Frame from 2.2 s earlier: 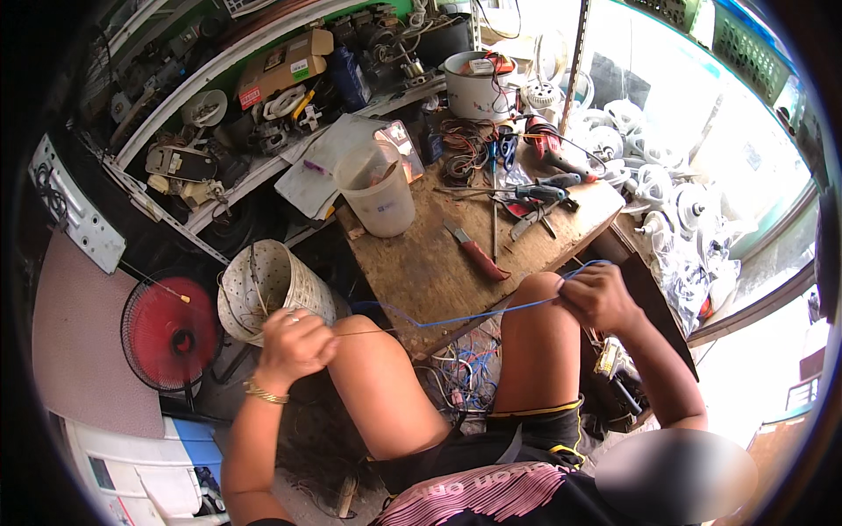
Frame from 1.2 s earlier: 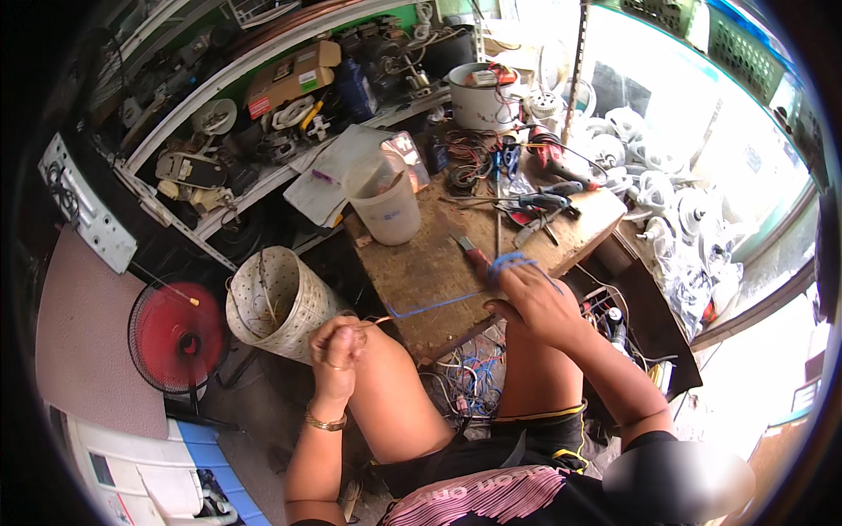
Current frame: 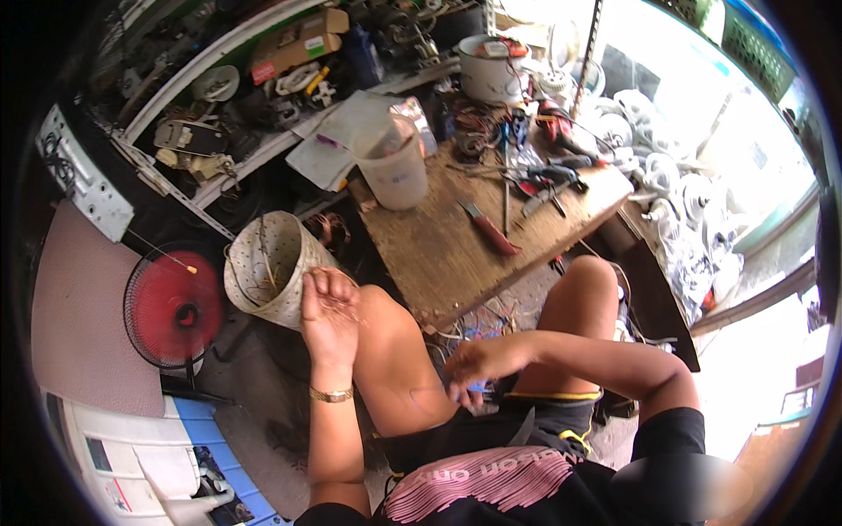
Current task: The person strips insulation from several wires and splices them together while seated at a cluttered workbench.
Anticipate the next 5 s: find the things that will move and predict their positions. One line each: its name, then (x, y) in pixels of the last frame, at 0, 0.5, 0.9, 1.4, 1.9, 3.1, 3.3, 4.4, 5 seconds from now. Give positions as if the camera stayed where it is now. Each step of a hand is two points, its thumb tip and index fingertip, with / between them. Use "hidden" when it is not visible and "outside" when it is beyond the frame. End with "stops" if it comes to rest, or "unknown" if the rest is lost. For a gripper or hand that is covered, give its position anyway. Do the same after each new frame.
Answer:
blue wire insulation: (474, 385) (460, 322) (469, 342) hidden hidden hidden hidden hidden hidden
bare copper wire: (337, 283) (380, 280) (404, 291) (377, 281) (410, 276) (423, 284) (441, 272) (407, 276) (412, 262)
left hand: (302, 271)/(320, 291) (352, 287)/(362, 309) (375, 298)/(387, 322) (353, 282)/(361, 320) (385, 277)/(388, 311) (428, 291)/(429, 266) (450, 301)/(452, 268) (389, 267)/(392, 249) (362, 278)/(382, 234)
right hand: (449, 390)/(456, 398) (462, 332)/(455, 327) (464, 364)/(473, 355) (445, 315)/(441, 279) (464, 288)/(463, 283) (433, 302)/(428, 270) (447, 281)/(449, 264) (417, 304)/(409, 268) (385, 297)/(386, 244)

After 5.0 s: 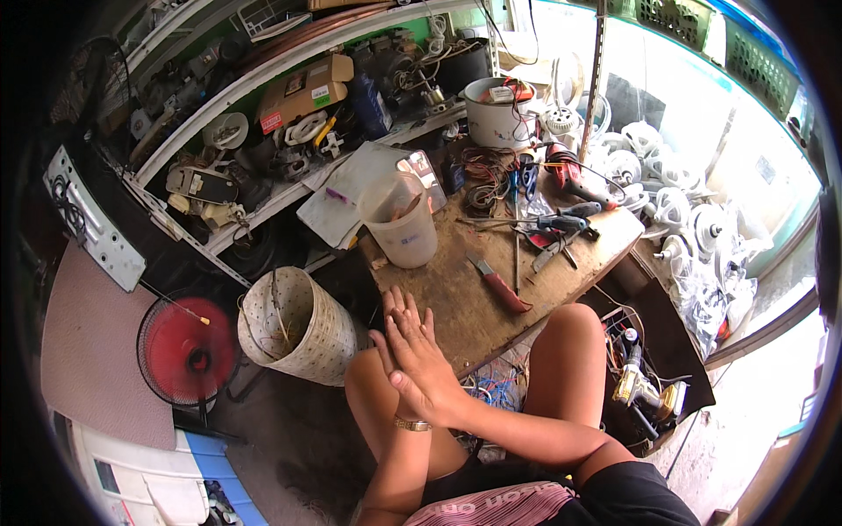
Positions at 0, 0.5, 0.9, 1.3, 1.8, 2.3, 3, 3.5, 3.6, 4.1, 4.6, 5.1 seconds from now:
bare copper wire: (426, 326) (430, 313) (433, 303) (418, 294) (399, 282) (378, 268) (375, 170) (376, 170) (380, 171) (351, 168) hidden hidden
cream cord with black taped end: (279, 309) (279, 309) (279, 309) (279, 309) (279, 309) (279, 309) (313, 303) (318, 317) (323, 326) (289, 330) (360, 330) (398, 358)
left hand: (376, 341)/(396, 298) (417, 312)/(434, 287) (421, 310)/(427, 285) (436, 311)/(446, 283) (394, 299)/(409, 271) (336, 262)/(347, 239) (311, 313)/(310, 304) (313, 332)/(309, 320) (318, 335)/(314, 323) (293, 333)/(287, 322) (365, 336)/(353, 327) (336, 354)/(320, 343)
right hand: (398, 365)/(400, 312) (421, 301)/(430, 262) (431, 272)/(445, 236) (464, 264)/(451, 252) (409, 312)/(409, 272) (386, 271)/(383, 266) (434, 166)/(430, 159) (372, 171)/(387, 162) (376, 177)/(390, 163) (362, 177)/(369, 175) (357, 314)/(355, 313) (496, 333)/(484, 346)

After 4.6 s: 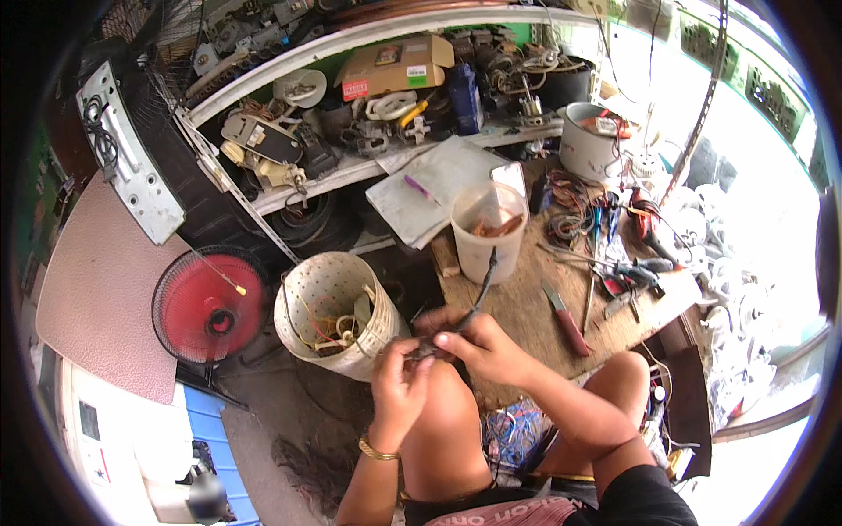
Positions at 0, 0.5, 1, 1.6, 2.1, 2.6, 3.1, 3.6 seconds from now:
cream cord with black taped end: (428, 350) (455, 381) (565, 339) (570, 397) (541, 418) (523, 412) (518, 406) (520, 403)
left hand: (431, 357)/(419, 344) (381, 360)/(365, 344) (308, 334)/(301, 333) (556, 412)/(558, 391) (538, 435)/(538, 434) (530, 418)/(532, 420) (519, 410)/(514, 403) (510, 416)/(503, 412)
right hand: (437, 337)/(429, 333) (571, 381)/(553, 390) (696, 327)/(688, 335) (626, 372)/(616, 344) (578, 380)/(561, 385) (546, 418)/(553, 391) (553, 435)/(533, 425) (637, 375)/(610, 383)

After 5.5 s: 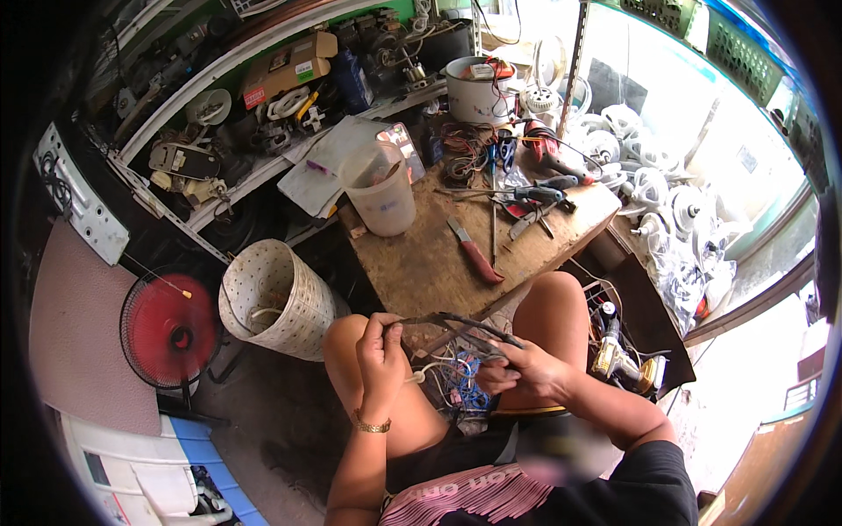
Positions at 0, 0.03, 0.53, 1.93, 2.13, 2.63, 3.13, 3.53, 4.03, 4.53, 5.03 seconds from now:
red utility knife: (475, 252) (475, 252) (475, 252) (467, 320) (466, 319) (465, 320) (463, 317) (463, 318) (453, 235) (442, 227) (442, 227)
cream cord with black taped end: (414, 321) (420, 321) (414, 329) (461, 324) (460, 320) (460, 320) (459, 319) (454, 317) (429, 316) (423, 314) (409, 297)
dark-handled cutting pliers: hidden hidden hidden hidden hidden hidden hidden (517, 200) (517, 200) (517, 201) (526, 289)
left hand: (397, 322)/(399, 326) (400, 321)/(400, 325) (403, 334)/(399, 336) (455, 323)/(452, 322) (456, 324)/(453, 323) (456, 323)/(453, 323) (455, 321)/(451, 321) (448, 315)/(442, 312) (428, 310)/(421, 320) (435, 306)/(424, 319) (408, 299)/(405, 299)
right hand: (491, 337)/(500, 362) (502, 340)/(512, 365) (507, 316)/(501, 301) (482, 348)/(483, 338) (482, 346)/(482, 336) (482, 347)/(482, 336) (482, 340)/(482, 334) (473, 332)/(479, 327) (458, 236)/(466, 231) (503, 202)/(507, 197) (515, 309)/(517, 286)

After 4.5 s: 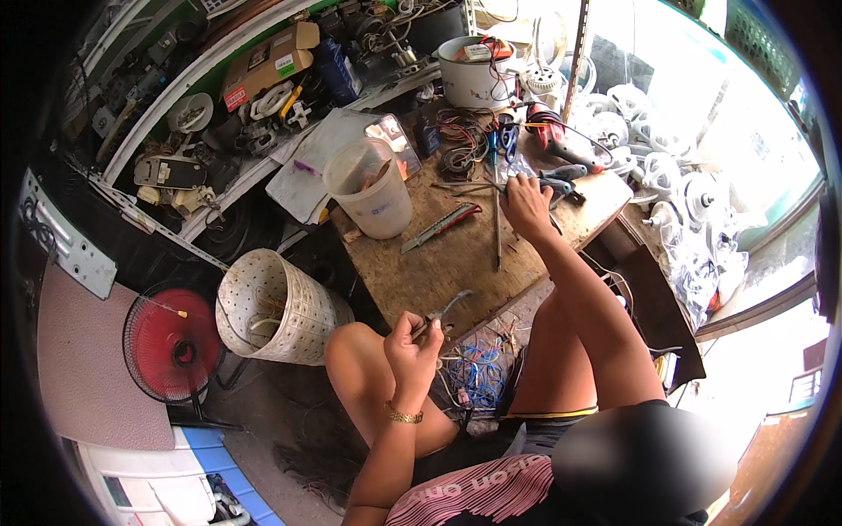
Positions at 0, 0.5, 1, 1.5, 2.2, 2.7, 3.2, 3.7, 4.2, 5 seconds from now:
cream cord with black taped end: (424, 329) (409, 311) (429, 311) (437, 313) (445, 312) (451, 306) (458, 302) (455, 294) (440, 330) (402, 324)
dark-handled cutting pliers: (524, 195) (535, 302) (455, 337) (458, 327) (460, 318) (465, 307) (472, 301) (498, 255) (520, 258) (520, 258)
left hand: (436, 319)/(425, 333) (407, 313)/(404, 313) (426, 319)/(421, 315) (433, 318)/(429, 318) (441, 316)/(437, 318) (449, 309)/(443, 310) (456, 304)/(449, 308) (460, 289)/(460, 289) (406, 280)/(413, 277) (284, 264)/(298, 264)
right hand: (508, 195)/(512, 189) (523, 320)/(525, 296) (456, 353)/(445, 319) (452, 345)/(443, 322) (451, 327)/(467, 325) (464, 314)/(461, 326) (465, 306)/(474, 316) (492, 267)/(504, 252) (406, 496)/(395, 473) (442, 354)/(441, 329)

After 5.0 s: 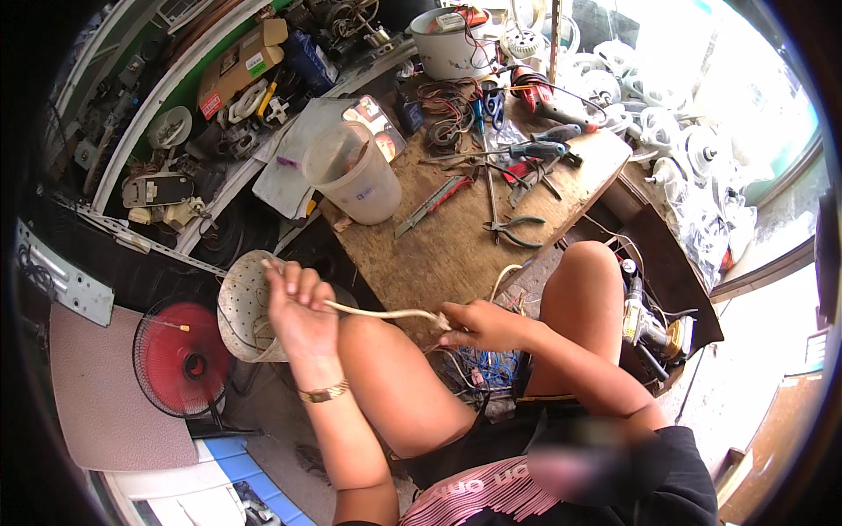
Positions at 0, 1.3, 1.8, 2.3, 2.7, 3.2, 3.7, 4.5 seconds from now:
cream cord with black taped end: (395, 314) (347, 232) (378, 232) (418, 232) (438, 228) (446, 220) (442, 221) (412, 202)
dark-handled cutting pliers: (513, 231) (499, 240) (471, 244) (440, 259) (450, 252) (454, 240) (451, 241) (438, 225)
left hand: (266, 268)/(278, 266) (350, 255)/(363, 248) (374, 253)/(382, 254) (407, 252)/(402, 256) (428, 251)/(423, 251) (431, 245)/(431, 246) (429, 238)/(426, 244) (396, 225)/(402, 225)
right hand: (442, 340)/(438, 314) (513, 245)/(506, 223) (470, 266)/(461, 260) (440, 281)/(426, 255) (436, 262)/(438, 247) (449, 248)/(442, 234) (441, 242)/(443, 248) (438, 244)/(433, 231)

